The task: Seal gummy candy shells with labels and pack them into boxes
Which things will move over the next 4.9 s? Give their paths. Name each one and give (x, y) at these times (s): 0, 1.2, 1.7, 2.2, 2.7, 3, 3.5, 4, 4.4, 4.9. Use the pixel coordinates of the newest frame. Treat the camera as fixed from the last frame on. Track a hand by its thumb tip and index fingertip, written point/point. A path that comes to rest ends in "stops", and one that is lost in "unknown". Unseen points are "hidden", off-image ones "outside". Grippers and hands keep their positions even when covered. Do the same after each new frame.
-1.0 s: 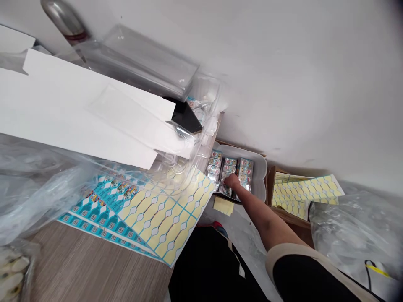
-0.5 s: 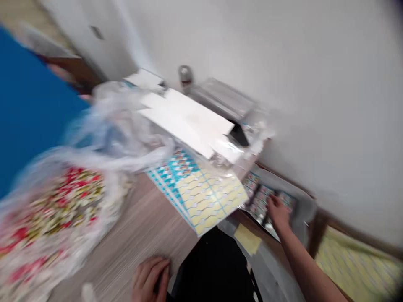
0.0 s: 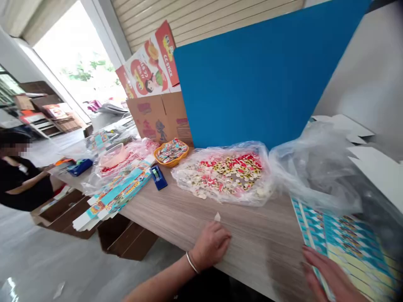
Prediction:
white cardboard box blank with blue printed outside: (385, 170) (385, 170) (385, 170) outside outside (379, 188) outside (265, 256) (293, 268) (279, 219)

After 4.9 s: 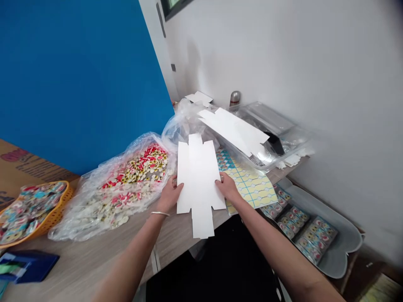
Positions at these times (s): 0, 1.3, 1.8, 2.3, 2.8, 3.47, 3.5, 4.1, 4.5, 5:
white cardboard box blank with blue printed outside: (200, 180) (126, 235) (133, 226) (131, 224) (129, 225) (127, 218) (128, 218) (128, 217) (146, 209) (147, 209)
right hand: (217, 181)/(216, 175) (164, 237)/(163, 238) (159, 243)/(165, 241) (163, 247)/(154, 244) (167, 252)/(154, 254) (159, 241)/(154, 253) (159, 241)/(154, 253) (158, 238)/(148, 229) (157, 256)/(165, 248) (163, 252)/(164, 257)

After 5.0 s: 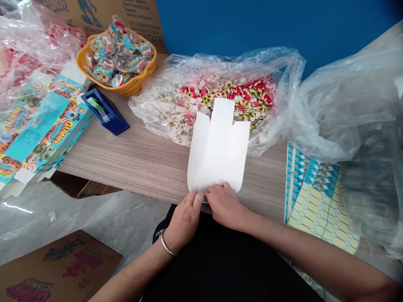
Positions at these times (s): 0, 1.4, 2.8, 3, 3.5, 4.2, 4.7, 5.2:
white cardboard box blank with blue printed outside: (218, 154) (199, 158) (201, 157) (201, 158) (198, 157) (198, 158) (198, 157) (206, 158)
left hand: (199, 203)/(205, 199) (168, 189)/(182, 181) (199, 191)/(201, 193) (197, 193)/(199, 195) (194, 198)/(201, 196) (190, 203)/(198, 202) (190, 203)/(198, 203) (187, 207)/(198, 204)
right hand: (211, 201)/(208, 204) (240, 167)/(227, 155) (225, 209)/(210, 191) (217, 214)/(205, 201) (213, 204)/(206, 201) (214, 199)/(208, 204) (216, 200)/(210, 204) (219, 205)/(206, 204)

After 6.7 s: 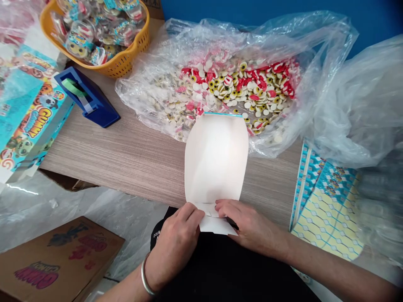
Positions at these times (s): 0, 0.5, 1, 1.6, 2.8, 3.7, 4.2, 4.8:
white cardboard box blank with blue printed outside: (216, 164) (216, 164) (206, 167) (204, 165) (217, 165) (216, 181) (193, 171) (199, 185)
left hand: (188, 221)/(205, 220) (187, 222)/(201, 219) (194, 220)/(204, 221) (200, 221)/(208, 205) (196, 211)/(204, 202) (177, 213)/(189, 217) (111, 175)/(135, 160) (156, 163)/(153, 149)
right hand: (222, 224)/(220, 222) (230, 217)/(219, 218) (226, 226)/(215, 224) (221, 205)/(213, 184) (210, 209)/(209, 211) (204, 216)/(207, 197) (236, 177)/(232, 175) (169, 172)/(163, 168)

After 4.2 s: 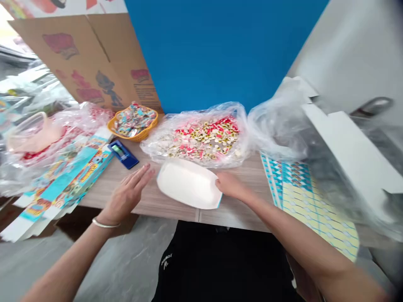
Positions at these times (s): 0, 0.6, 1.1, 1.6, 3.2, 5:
white cardboard box blank with blue printed outside: (189, 185) (193, 194) (188, 200) (182, 203) (184, 196) (164, 182)
orange plastic basket of gummy candy shells: (133, 122) (133, 122) (133, 122) (133, 122) (133, 122) (172, 125)
left hand: (140, 186)/(153, 175) (164, 182)/(162, 175) (162, 180)/(164, 175) (150, 190)/(145, 182) unknown
right hand: (218, 181)/(217, 183) (172, 188)/(168, 188) (174, 185)/(171, 184) (170, 191)/(169, 175) (192, 194)/(184, 182) (203, 125)/(203, 128)

